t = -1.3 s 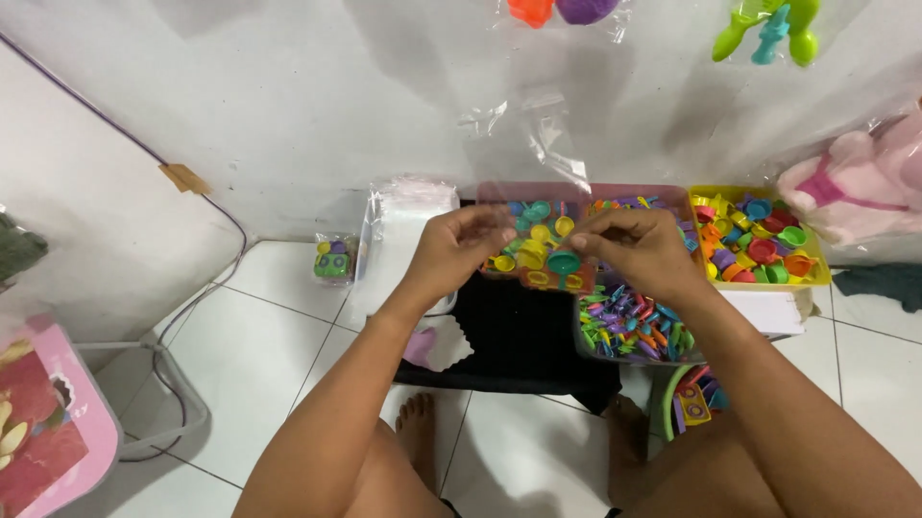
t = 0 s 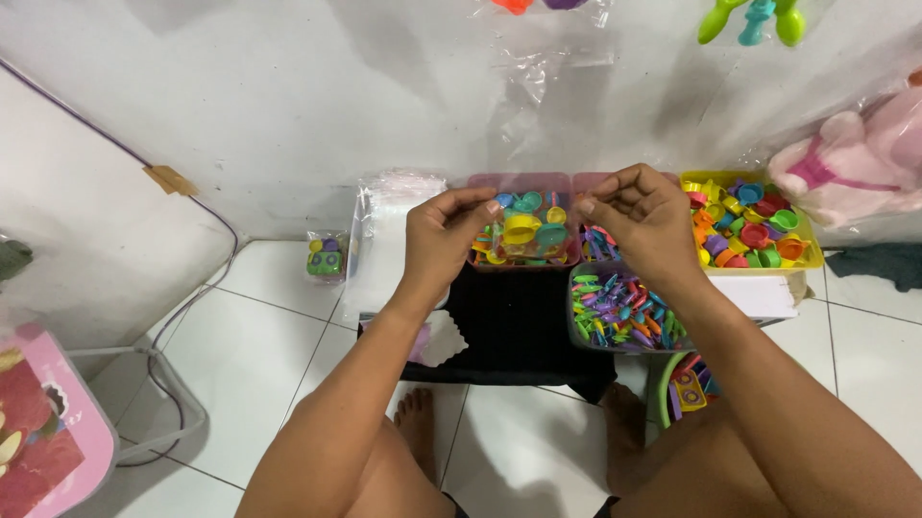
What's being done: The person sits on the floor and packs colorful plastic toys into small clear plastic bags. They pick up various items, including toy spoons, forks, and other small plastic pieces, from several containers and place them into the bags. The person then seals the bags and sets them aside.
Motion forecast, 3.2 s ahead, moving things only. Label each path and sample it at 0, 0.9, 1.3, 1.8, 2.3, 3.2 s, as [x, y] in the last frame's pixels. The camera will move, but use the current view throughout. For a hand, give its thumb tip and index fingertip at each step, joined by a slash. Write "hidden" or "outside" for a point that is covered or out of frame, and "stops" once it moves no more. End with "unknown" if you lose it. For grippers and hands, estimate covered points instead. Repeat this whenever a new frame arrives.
clear plastic bag with toy stove and pans: [534, 229] [532, 230] [531, 227] [540, 227] [554, 243] [527, 188]
left hand: [501, 207]/[495, 193] [497, 206]/[496, 189] [508, 219]/[501, 194] [507, 218]/[497, 214] [541, 263]/[528, 208] [501, 237]/[498, 212]
right hand: [584, 205]/[598, 189] [581, 205]/[588, 187] [573, 213]/[584, 195] [575, 211]/[582, 201] [598, 196]/[607, 188] [549, 235]/[551, 206]

